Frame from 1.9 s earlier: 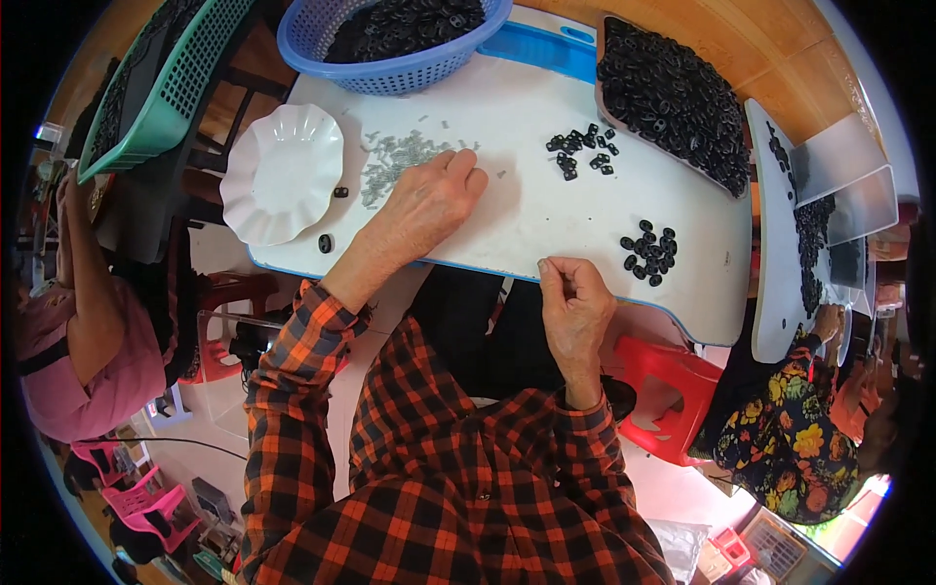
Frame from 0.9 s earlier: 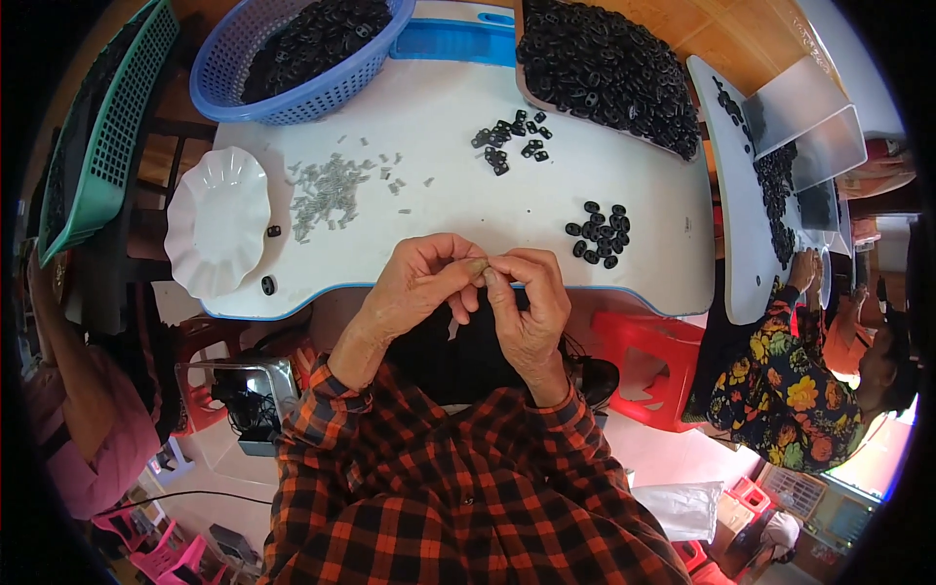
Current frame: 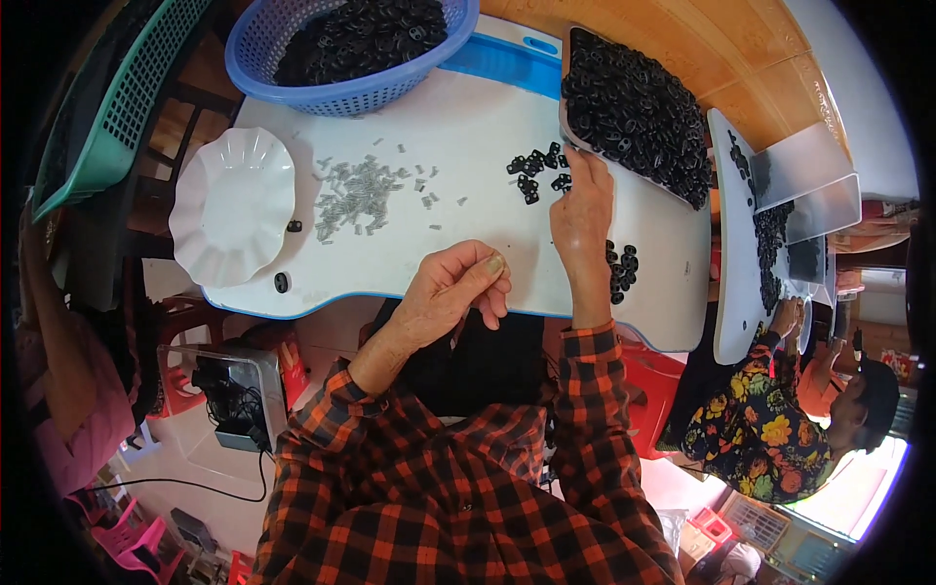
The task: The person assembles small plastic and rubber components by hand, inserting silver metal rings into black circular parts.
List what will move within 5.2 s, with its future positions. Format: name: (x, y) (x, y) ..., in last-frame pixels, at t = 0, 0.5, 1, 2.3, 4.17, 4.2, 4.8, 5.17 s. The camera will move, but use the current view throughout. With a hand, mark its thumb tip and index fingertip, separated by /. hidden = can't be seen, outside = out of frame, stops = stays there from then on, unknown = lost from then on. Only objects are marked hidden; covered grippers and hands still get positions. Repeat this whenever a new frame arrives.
small black plastic insert: hidden hidden (541, 241) (534, 236) (531, 313) stops
bunch of small black plastic inserts: (563, 170) (540, 207) (529, 218) stops
left hand: (492, 259)/(503, 275) (498, 264)/(508, 280) (498, 268)/(507, 271) (498, 268)/(507, 270) (506, 305)/(522, 310) (506, 305)/(522, 310) unknown
right hand: (573, 190)/(569, 151) (559, 222)/(550, 186) (566, 253)/(568, 239) (540, 242)/(550, 241) (538, 323)/(540, 311) stops

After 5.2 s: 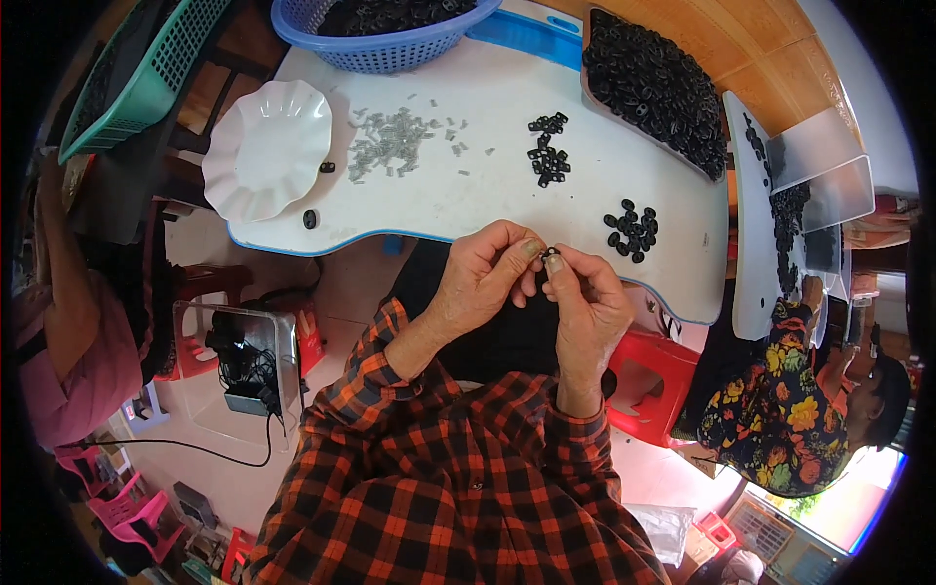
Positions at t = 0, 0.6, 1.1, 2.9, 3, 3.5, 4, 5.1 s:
black oval plastic shell: (610, 221) (610, 221) (610, 221) (610, 221) (610, 221) (613, 224) (595, 225) (566, 269)
small black plastic insert: (551, 253) (551, 253) (553, 257) (580, 269) (587, 272) (600, 279) hidden hidden
left hand: (533, 244)/(542, 255) (531, 242)/(540, 255) (537, 250)/(543, 259) (568, 256)/(570, 263) (574, 252)/(575, 255) (603, 230)/(606, 217) (592, 235)/(599, 219) (558, 264)/(565, 254)
right hand: (556, 262)/(560, 252) (559, 261)/(558, 255) (557, 265)/(559, 255) (583, 278)/(584, 270) (586, 279)/(589, 271) (599, 286)/(602, 280) unknown

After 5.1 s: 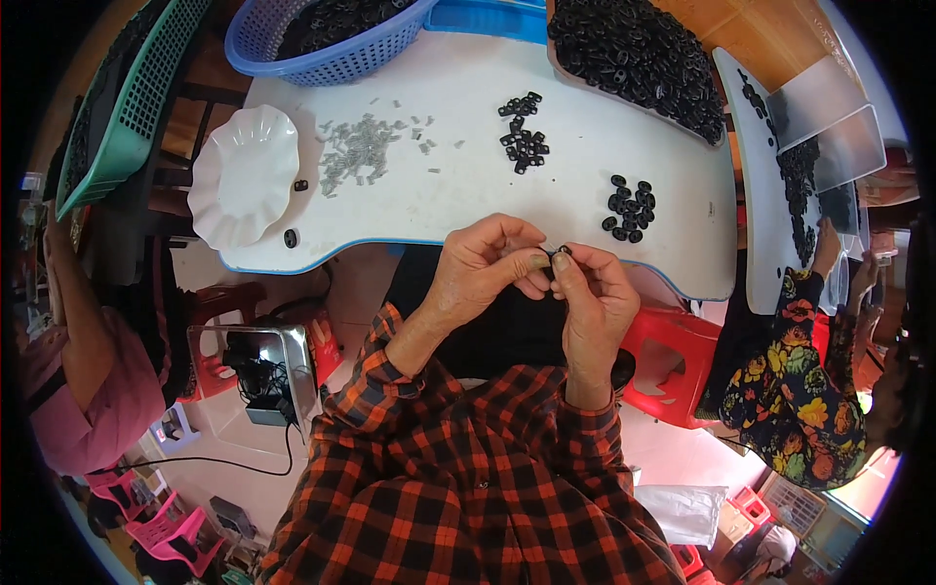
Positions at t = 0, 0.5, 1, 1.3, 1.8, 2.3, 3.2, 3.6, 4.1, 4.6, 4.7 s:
black oval plastic shell: (547, 259) (543, 260) (536, 255) (535, 255) (535, 256) (538, 259) (534, 262) (536, 263) (535, 264) stops
left hand: (539, 254)/(546, 243) (542, 270)/(548, 240) (534, 266)/(542, 234) (527, 266)/(542, 239) (526, 267)/(541, 238) (530, 273)/(543, 240) (530, 271)/(542, 248) (531, 274)/(544, 250) (530, 277)/(544, 253) stops

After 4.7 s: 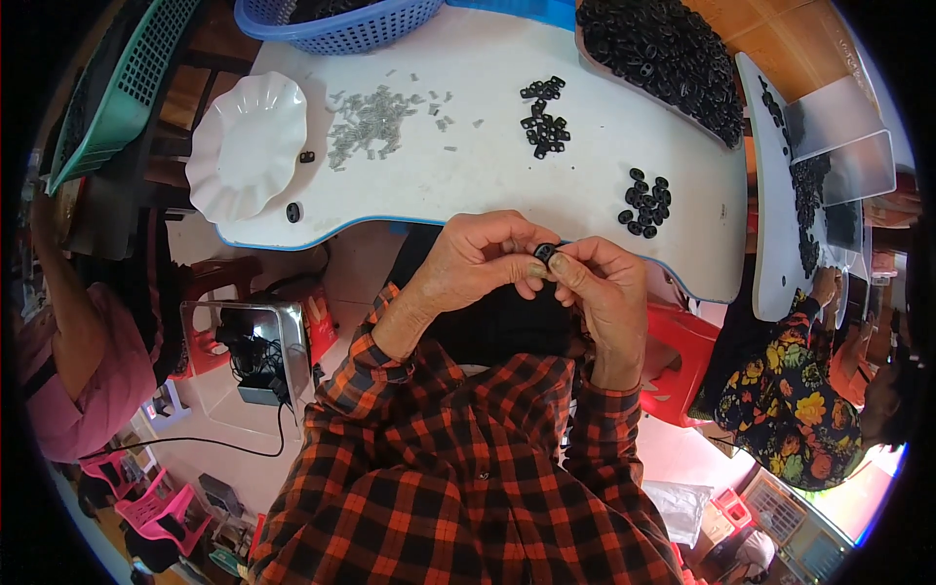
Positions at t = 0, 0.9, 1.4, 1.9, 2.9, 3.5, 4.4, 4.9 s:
black oval plastic shell: (544, 253) (542, 248) (541, 247) (540, 253) (538, 251) (533, 251) (530, 261) (538, 278)
left hand: (539, 265)/(554, 240) (536, 261)/(548, 236) (536, 263)/(547, 238) (532, 267)/(543, 240) (534, 270)/(542, 241) (528, 268)/(537, 239) (526, 273)/(533, 252) (533, 290)/(542, 268)
right hand: (560, 256)/(555, 256) (556, 254)/(551, 255) (560, 252)/(552, 252) (555, 256)/(552, 254) (557, 261)/(549, 253) (551, 259)/(544, 254) (543, 267)/(541, 263) (547, 278)/(553, 282)

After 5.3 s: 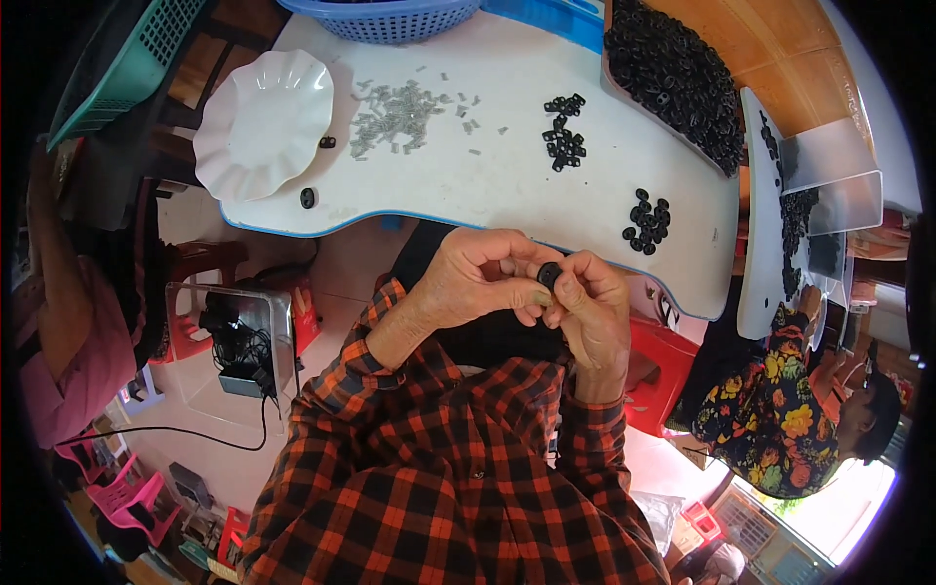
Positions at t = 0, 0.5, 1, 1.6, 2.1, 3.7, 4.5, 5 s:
black oval plastic shell: (548, 273) (549, 282) (545, 290) (535, 293) (507, 289) hidden hidden hidden
left hand: (541, 293)/(558, 259) (539, 303)/(559, 266) (535, 311)/(555, 274) (527, 313)/(542, 278) (491, 310)/(512, 279) (379, 231)/(383, 231) (486, 272)/(485, 268) (484, 268)/(485, 265)
right hand: (565, 276)/(557, 278) (570, 291)/(558, 290) (564, 300)/(557, 304) (550, 307)/(543, 312) (519, 305)/(514, 315) (535, 293)/(534, 290) (604, 209)/(608, 202) (576, 169)/(584, 161)

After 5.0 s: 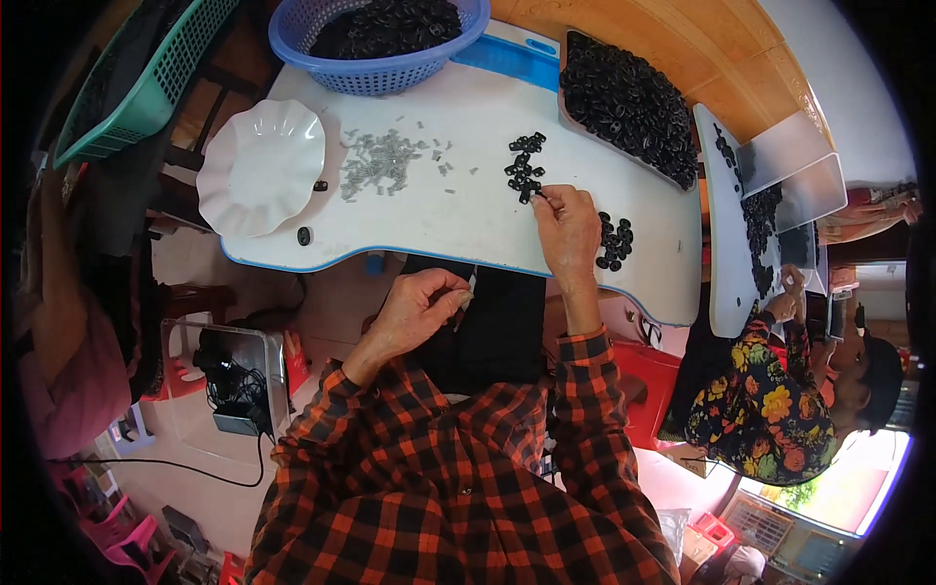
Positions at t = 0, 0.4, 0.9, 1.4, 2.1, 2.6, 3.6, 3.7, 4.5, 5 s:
small black plastic insert: (537, 190) (539, 211) (527, 255) (516, 274) (529, 283) (523, 280) (531, 256) stops
left hand: (464, 294)/(464, 293) (469, 294)/(470, 290) (498, 265)/(505, 262) (507, 276)/(508, 280) (490, 264)/(489, 263) (435, 202)/(441, 190) (516, 275)/(522, 273) (518, 272)/(524, 271) (502, 258)/(512, 257) (508, 267)/(514, 264)
right hand: (540, 200)/(547, 192) (541, 215)/(549, 212) (536, 260)/(532, 256) (523, 284)/(521, 274) (531, 289)/(529, 280) (524, 287)/(523, 278) (533, 267)/(535, 259) stops

